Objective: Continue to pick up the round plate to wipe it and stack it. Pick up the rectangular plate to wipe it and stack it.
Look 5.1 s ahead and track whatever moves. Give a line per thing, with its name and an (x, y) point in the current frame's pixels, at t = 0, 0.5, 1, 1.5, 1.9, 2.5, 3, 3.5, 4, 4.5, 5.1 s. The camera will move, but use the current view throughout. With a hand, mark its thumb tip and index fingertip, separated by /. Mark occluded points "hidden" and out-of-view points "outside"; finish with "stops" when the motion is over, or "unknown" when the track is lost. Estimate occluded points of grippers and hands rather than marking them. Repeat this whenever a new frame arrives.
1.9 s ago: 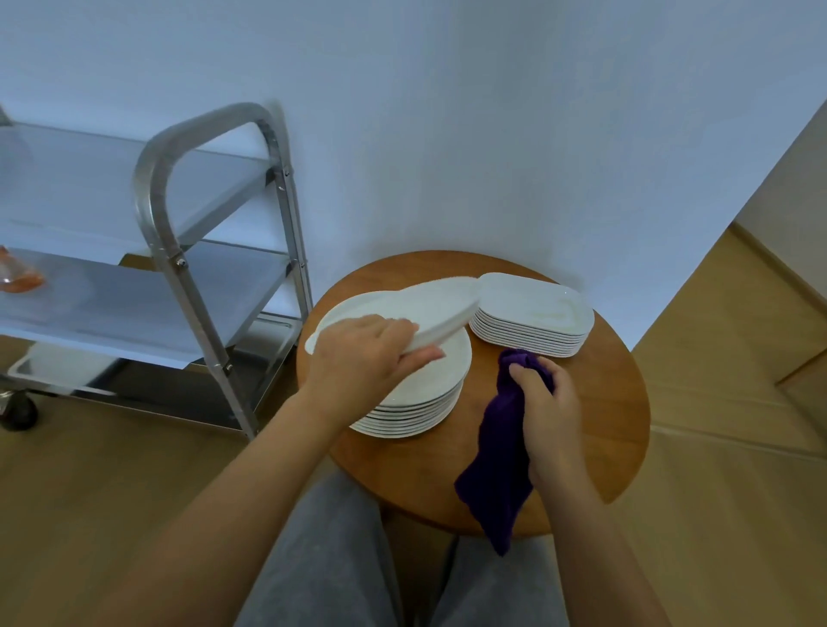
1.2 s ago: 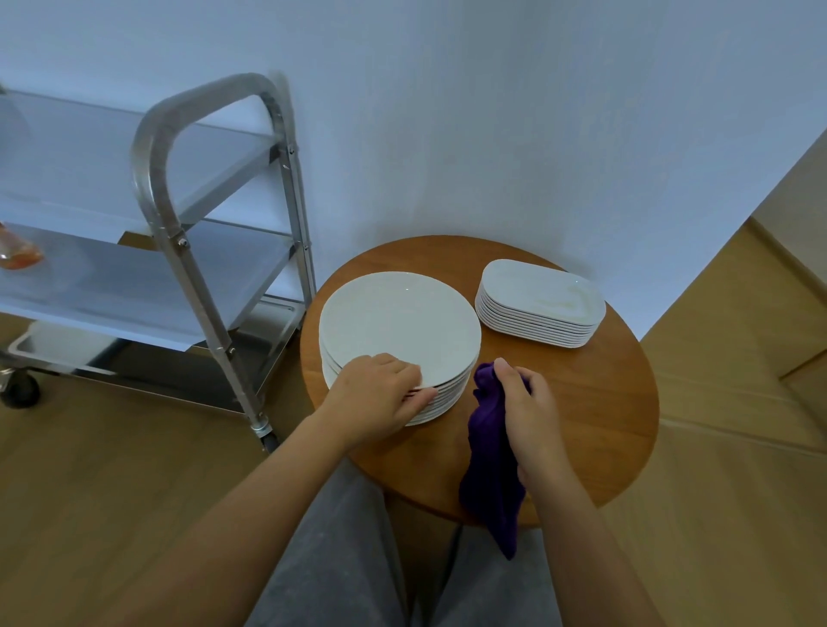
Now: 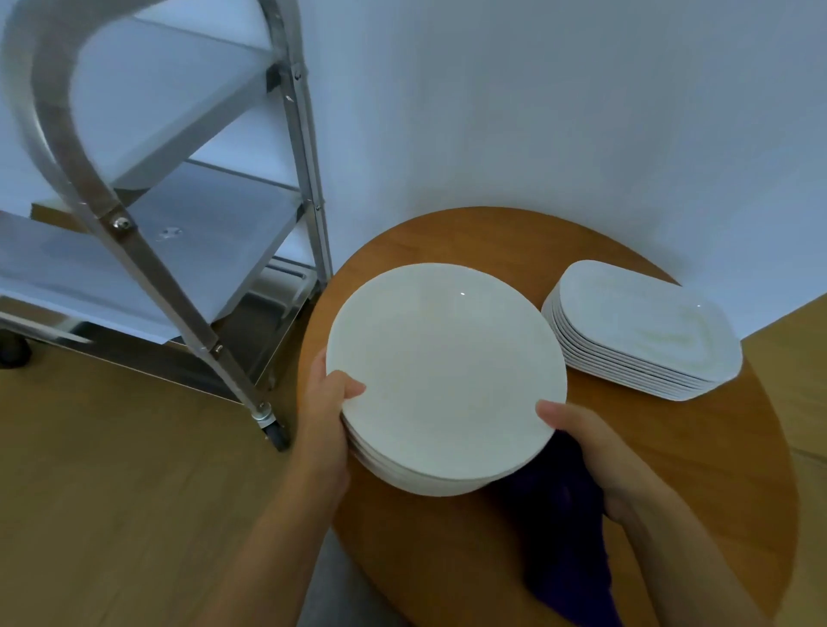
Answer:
round white plate: (446, 370) (456, 255) stops
stack of round white plates: (443, 383) (456, 267) (446, 273) stops
purple cloth: (562, 524) (522, 400) (521, 425) (670, 523) (665, 489) (686, 518) (707, 620) outside (773, 595) outside (645, 547)
stack of rectangular white plates: (642, 332) (642, 332) (642, 332) (642, 332) (643, 329) (655, 364) (681, 448) (714, 509) stops
rectangular white plate: (649, 321) (649, 321) (649, 321) (649, 321) (643, 317) (645, 354) (650, 430) (648, 435) (639, 458) (620, 587) outside
left hand: (364, 389)/(361, 345) (396, 261)/(396, 258) (395, 302)/(377, 304) (574, 331)/(536, 311) (568, 306)/(553, 288) (568, 343)/(555, 314) (564, 421)/(554, 375) (555, 424)/(545, 364) (538, 466)/(530, 401) (528, 581)/(513, 515) (453, 566)/(515, 540)
right hand: (533, 427)/(496, 409) (524, 285)/(505, 295) (549, 300)/(516, 339) (721, 390)/(681, 414) (729, 360)/(707, 379) (711, 393)/(691, 396) (726, 476)/(710, 480) (790, 547)/(784, 547) outside (738, 626)/(726, 581) (603, 550)/(676, 455)

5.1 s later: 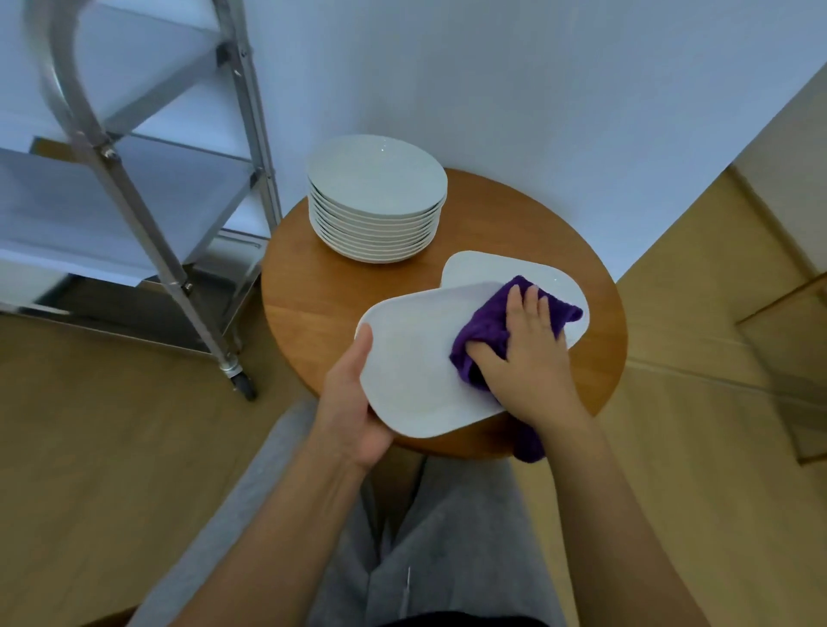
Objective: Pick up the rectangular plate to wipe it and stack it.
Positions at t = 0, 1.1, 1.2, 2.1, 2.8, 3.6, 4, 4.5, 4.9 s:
purple cloth: (498, 330) (474, 404) (481, 403) (483, 417) (495, 375) (479, 358) (484, 472) (633, 321) (500, 359)
rectangular white plate: (446, 358) (438, 361) (436, 355) (427, 322) (448, 363) (441, 295) (449, 316) (470, 303) (461, 325)
left hand: (372, 325)/(411, 314) (345, 303)/(391, 305) (345, 293)/(387, 297) (374, 278)/(396, 293) (414, 274)/(428, 337) (373, 238)/(429, 291) (360, 231)/(391, 240) (348, 247)/(397, 239) (418, 269)/(458, 278)
right hand: (471, 332)/(514, 274) (469, 420)/(460, 376) (471, 410)/(467, 375) (470, 440)/(457, 380) (471, 303)/(502, 242) (440, 368)/(446, 340) (510, 340)/(502, 313) (677, 305)/(626, 310) (507, 287)/(528, 253)

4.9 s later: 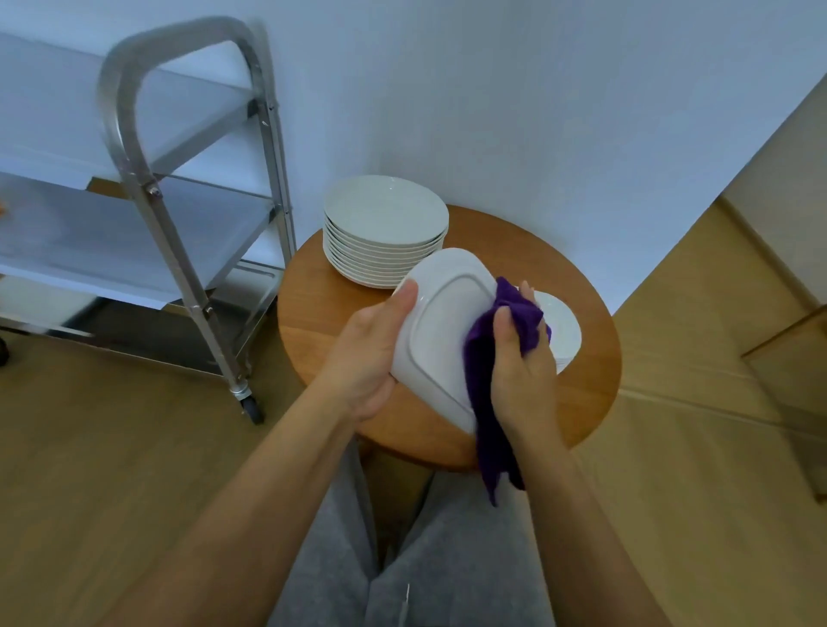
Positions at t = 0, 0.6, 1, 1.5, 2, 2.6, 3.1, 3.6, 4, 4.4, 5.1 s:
purple cloth: (491, 368) (428, 334) (451, 423) (440, 448) (499, 429) (485, 400) (486, 401) (516, 399) (531, 410) (523, 417) (551, 389)
rectangular white plate: (455, 336) (431, 302) (441, 315) (436, 313) (426, 356) (349, 327) (383, 331) (382, 308) stops
rectangular white plate: (558, 326) (558, 326) (558, 326) (558, 326) (558, 326) (558, 326) (558, 326) (558, 326) (556, 252) (573, 246) (473, 310)
left hand: (417, 286)/(452, 294) (343, 254)/(382, 251) (369, 278)/(415, 280) (492, 376)/(488, 326) (340, 337)/(342, 368) (286, 351)/(303, 366) (354, 396)/(369, 431) (455, 310)/(440, 340) (450, 316)/(449, 329) (454, 323)/(457, 342) (379, 314)/(389, 326)
right hand: (495, 302)/(515, 275) (399, 379)/(415, 305) (516, 311)/(500, 311) (461, 334)/(456, 328) (492, 349)/(507, 344) (485, 337)/(508, 338) (491, 335)/(505, 337) (530, 341)/(540, 345) (545, 354)/(551, 359) (557, 348)/(553, 362) (577, 319)/(581, 319)

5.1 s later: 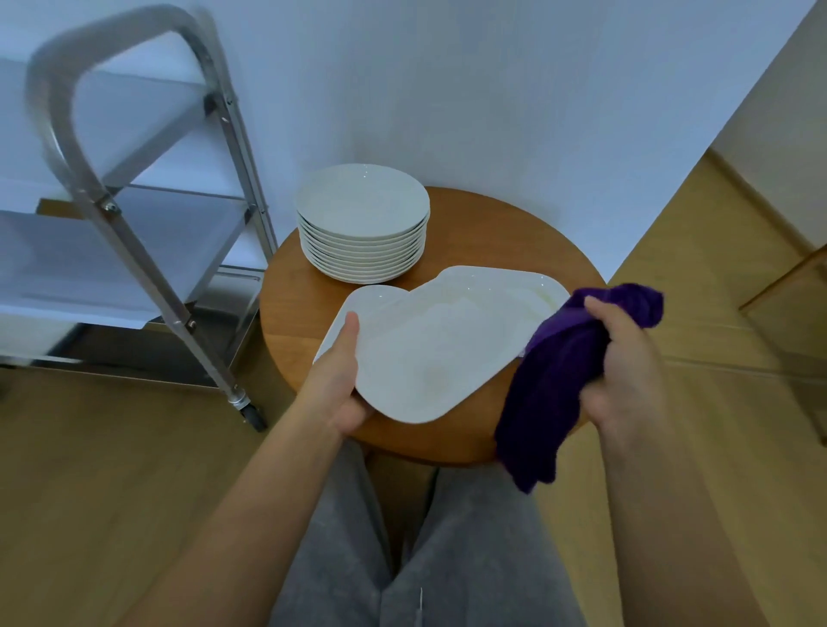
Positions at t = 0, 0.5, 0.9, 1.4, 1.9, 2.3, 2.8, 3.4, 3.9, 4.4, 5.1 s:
purple cloth: (553, 375) (478, 311) (387, 377) (481, 361) (397, 349) (405, 349) (512, 377) (454, 433) (491, 378) (505, 397) (521, 416)
rectangular white plate: (446, 349) (444, 366) (429, 331) (424, 356) (451, 363) (440, 368) (428, 362) (444, 335) (400, 326) (436, 337) (447, 401)
left hand: (365, 315)/(377, 325) (372, 300)/(388, 318) (339, 301)/(368, 328) (348, 309)/(363, 319) (329, 295)/(387, 326) (353, 284)/(393, 311) (351, 295)/(370, 309) (373, 315)/(380, 321) (335, 272)/(336, 279) (353, 312)/(355, 312) (445, 485)/(455, 369)
right hand: (574, 300)/(578, 298) (428, 314)/(461, 269) (357, 417)/(356, 352) (470, 350)/(480, 298) (356, 356)/(376, 289) (366, 343)/(390, 281) (483, 321)/(499, 300) (444, 365)/(451, 354) (467, 332)/(474, 318) (493, 338)/(503, 329) (475, 369)/(470, 375)

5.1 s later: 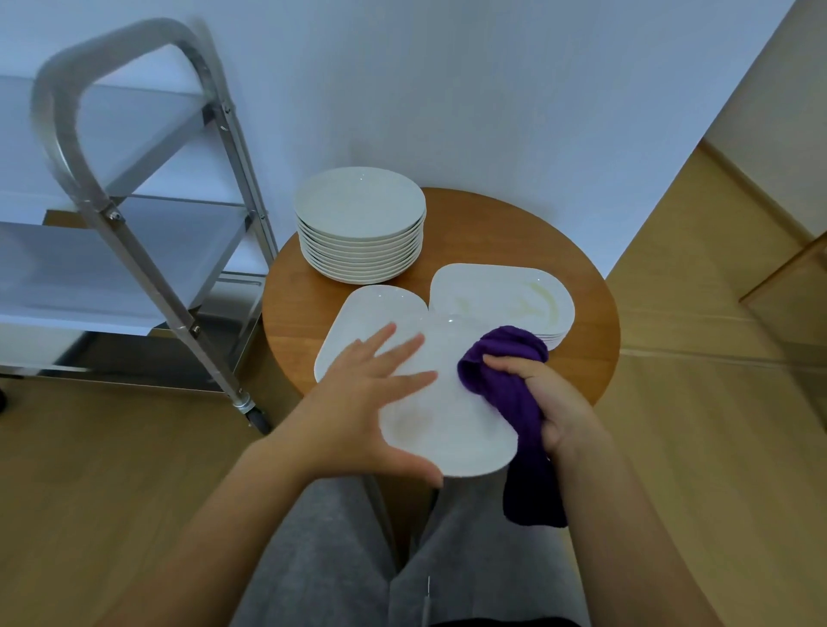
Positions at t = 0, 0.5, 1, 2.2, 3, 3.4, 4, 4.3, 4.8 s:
purple cloth: (519, 407) (528, 351) (416, 322) (428, 418) (427, 417) (450, 414) (473, 403) (486, 414) (494, 418)
rectangular white plate: (446, 394) (426, 347) (493, 360) (408, 317) (370, 339) (374, 342) (362, 327) stops
rectangular white plate: (503, 299) (503, 299) (503, 299) (503, 299) (503, 299) (503, 299) (503, 299) (503, 299) (519, 259)
left hand: (445, 474)/(453, 363) (407, 327)/(421, 337) (384, 333)/(411, 325) (448, 370)/(443, 329) (327, 350)/(337, 351) (324, 348)/(324, 358) (432, 301)/(420, 307) (449, 302)/(428, 311) (443, 300)/(449, 314)
right hand: (473, 362)/(468, 369) (536, 315)/(537, 294) (376, 303)/(428, 255) (421, 333)/(415, 333) (431, 351)/(465, 336) (453, 349)/(480, 338) (490, 346)/(492, 341) (502, 352)/(504, 353) (525, 344)/(525, 349)

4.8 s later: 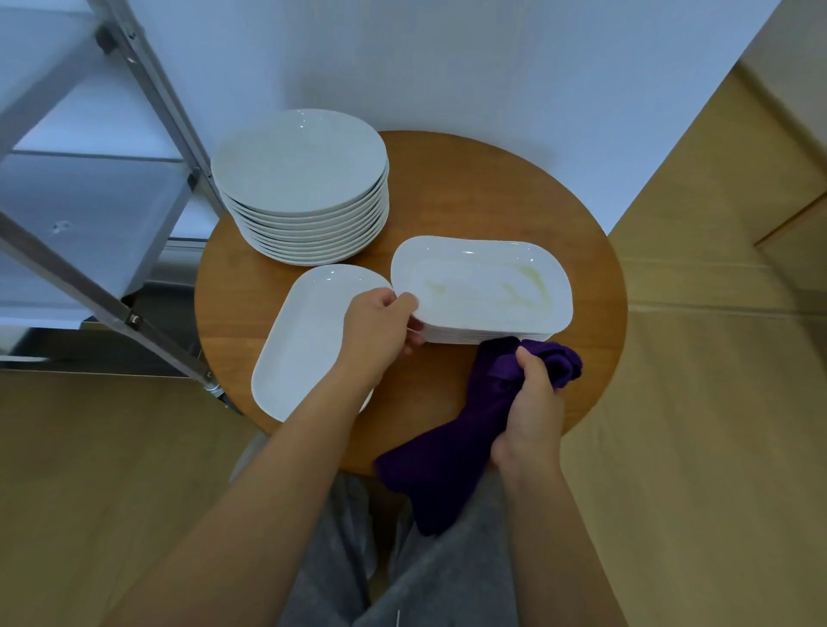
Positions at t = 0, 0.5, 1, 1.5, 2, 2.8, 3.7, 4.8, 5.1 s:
purple cloth: (472, 433) (479, 440) (486, 461) (429, 330) (356, 393) (398, 401) (413, 441) (433, 448) (480, 452)
rectangular white plate: (482, 286) (459, 346) (408, 397) (384, 419) (397, 389) (370, 401) (353, 480) (407, 352) (411, 369)
left hand: (408, 291)/(414, 309) (403, 377)/(407, 386) (309, 371)/(325, 355) (283, 378)/(317, 373) (251, 377)/(322, 364) (237, 378)/(305, 364) (277, 351)/(325, 383) (272, 355)/(304, 341) (291, 332)/(302, 324)
right hand: (510, 345)/(511, 345) (506, 361)/(515, 356) (501, 373)/(512, 355) (423, 336)/(440, 271) (292, 422)/(294, 336) (420, 427)/(405, 372) (337, 412)/(326, 343) (449, 361)/(466, 372) (446, 380)/(468, 366)

